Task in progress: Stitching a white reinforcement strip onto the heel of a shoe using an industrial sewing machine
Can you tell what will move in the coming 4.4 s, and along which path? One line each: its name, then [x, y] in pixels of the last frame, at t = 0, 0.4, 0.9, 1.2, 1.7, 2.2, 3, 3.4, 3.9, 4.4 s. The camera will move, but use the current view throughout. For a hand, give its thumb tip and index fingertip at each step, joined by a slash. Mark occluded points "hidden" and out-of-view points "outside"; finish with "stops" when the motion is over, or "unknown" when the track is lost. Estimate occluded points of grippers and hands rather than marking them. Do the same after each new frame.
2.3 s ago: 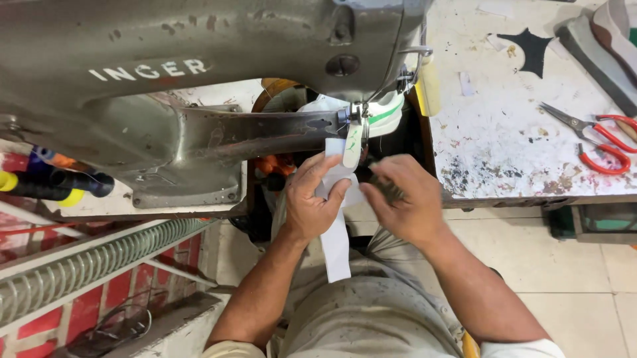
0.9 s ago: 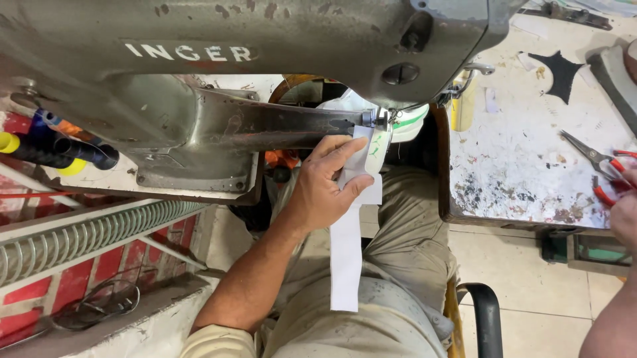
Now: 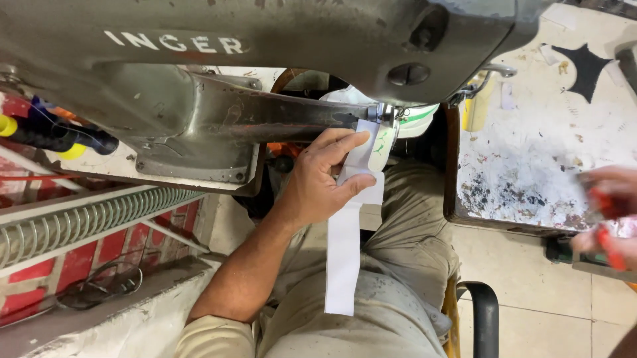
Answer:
red-handled scissors: [602, 207] [438, 173] [410, 158] [407, 157] [415, 163] [431, 201] [426, 181] [427, 181] [416, 182] [411, 180]
long white fabric strip: [344, 229] [341, 230] [339, 226] [347, 213] [345, 225] [345, 228] [348, 235] [349, 235] [350, 241] [350, 244]
left hand: [373, 179]/[365, 133] [369, 181]/[363, 132] [370, 176]/[366, 133] [369, 173]/[376, 146] stops
right hand: [579, 254]/[586, 173] [410, 181]/[436, 156] [381, 145]/[415, 142] [379, 144]/[415, 137] [388, 153]/[422, 142] [419, 220]/[423, 199] [417, 199]/[428, 184] [423, 193]/[430, 182] [411, 192]/[426, 183] [410, 190]/[422, 178]

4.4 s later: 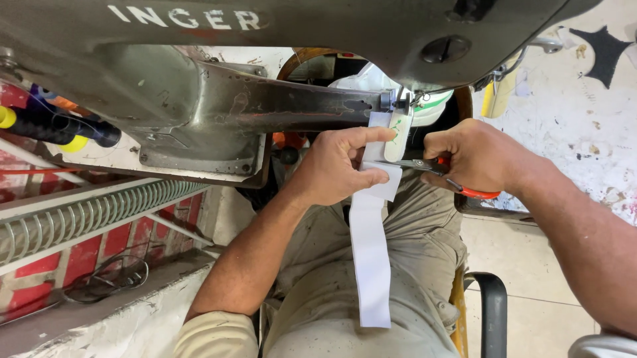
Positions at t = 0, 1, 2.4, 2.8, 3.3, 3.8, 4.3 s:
red-handled scissors: [439, 169] [440, 182] [474, 226] outside outside [600, 50] [603, 58]
long white fabric strip: [368, 237] [357, 264] [430, 260] [592, 109] [611, 118] [598, 137] [629, 96]
short white fabric piece: hidden [376, 145] [378, 134] [375, 135] [375, 136] [374, 136] [377, 132]
left hand: [385, 178]/[393, 136] [374, 179]/[384, 132] [385, 165]/[384, 135] [388, 150]/[391, 138] [387, 151]/[392, 141] [384, 152]/[389, 140] [382, 145]/[393, 131]
right hand: [428, 180]/[441, 168] [429, 198]/[426, 173] [426, 227]/[453, 213] [591, 112]/[625, 100] outside [622, 56]/[616, 34] [397, 143]/[395, 148]

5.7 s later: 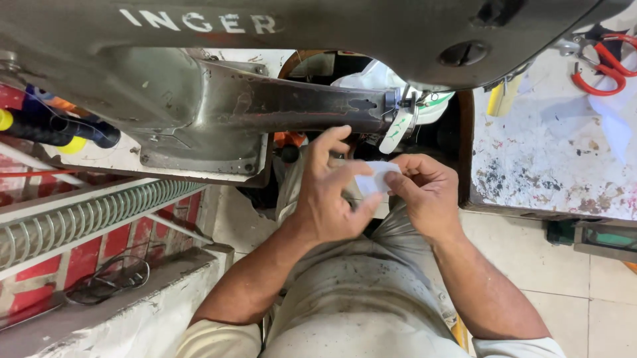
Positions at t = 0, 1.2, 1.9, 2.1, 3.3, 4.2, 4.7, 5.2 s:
short white fabric piece: [376, 177] [384, 132] [387, 132] [389, 134] [406, 118] [391, 122] [393, 120] [396, 120]
white and green sneaker: [408, 101] [408, 101] [408, 101] [408, 101] [446, 80] [448, 57] [466, 29] [467, 32]
left hand: [376, 190]/[365, 178] [384, 140]/[383, 122] [394, 141]/[393, 121] [391, 141]/[392, 123] [407, 133]/[403, 129] [393, 137]/[391, 129] [395, 137]/[393, 132] [400, 135]/[396, 132]
right hand: [385, 175]/[389, 168] [403, 152]/[419, 150] [404, 146]/[420, 139] [405, 144]/[418, 139] [413, 112]/[405, 105] [433, 75]/[432, 75] [453, 57]/[461, 44] [448, 60]/[449, 57]

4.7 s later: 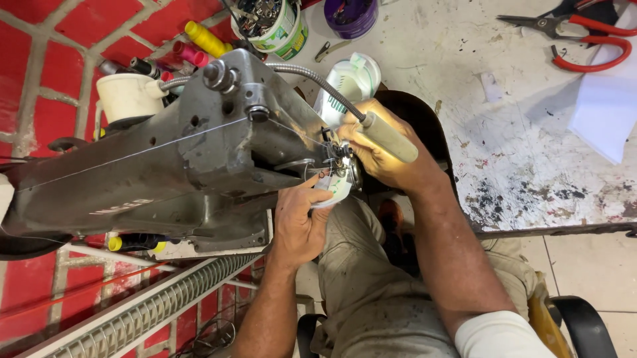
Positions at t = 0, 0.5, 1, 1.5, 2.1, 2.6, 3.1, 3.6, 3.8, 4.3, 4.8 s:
short white fabric piece: [325, 189] [324, 190] [333, 206] [333, 203] [338, 207] [338, 208] [334, 208] [333, 201] stops
white and green sneaker: [342, 107] [343, 111] [343, 158] [340, 171] stops
left hand: [330, 203]/[330, 198] [330, 203]/[330, 199] [328, 208]/[337, 206] [321, 235]/[320, 211] [318, 225]/[323, 206] [313, 213]/[319, 203] [301, 210]/[310, 201] [306, 213]/[311, 204] [309, 215]/[314, 205] [311, 215]/[319, 203] [315, 214]/[322, 204]
right hand: [339, 133]/[339, 123] [338, 136]/[335, 135] [362, 147]/[356, 138] [359, 195]/[367, 185] [360, 195]/[369, 190] [360, 197]/[370, 194] [358, 197]/[369, 194] [357, 191]/[367, 188] [351, 192]/[365, 181] [352, 194]/[367, 186] [352, 198]/[365, 186]

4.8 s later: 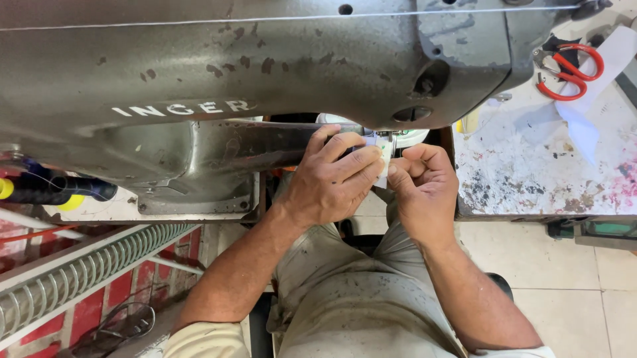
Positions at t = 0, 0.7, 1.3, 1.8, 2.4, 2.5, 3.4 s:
short white fabric piece: [378, 165] [375, 160] [375, 157] [370, 156] stops
right hand: [390, 166]/[405, 156] [397, 171]/[407, 155] [390, 167]/[406, 155] [407, 152]/[413, 151] [390, 168]/[397, 164] [390, 167]/[397, 163] [400, 166]/[406, 162]

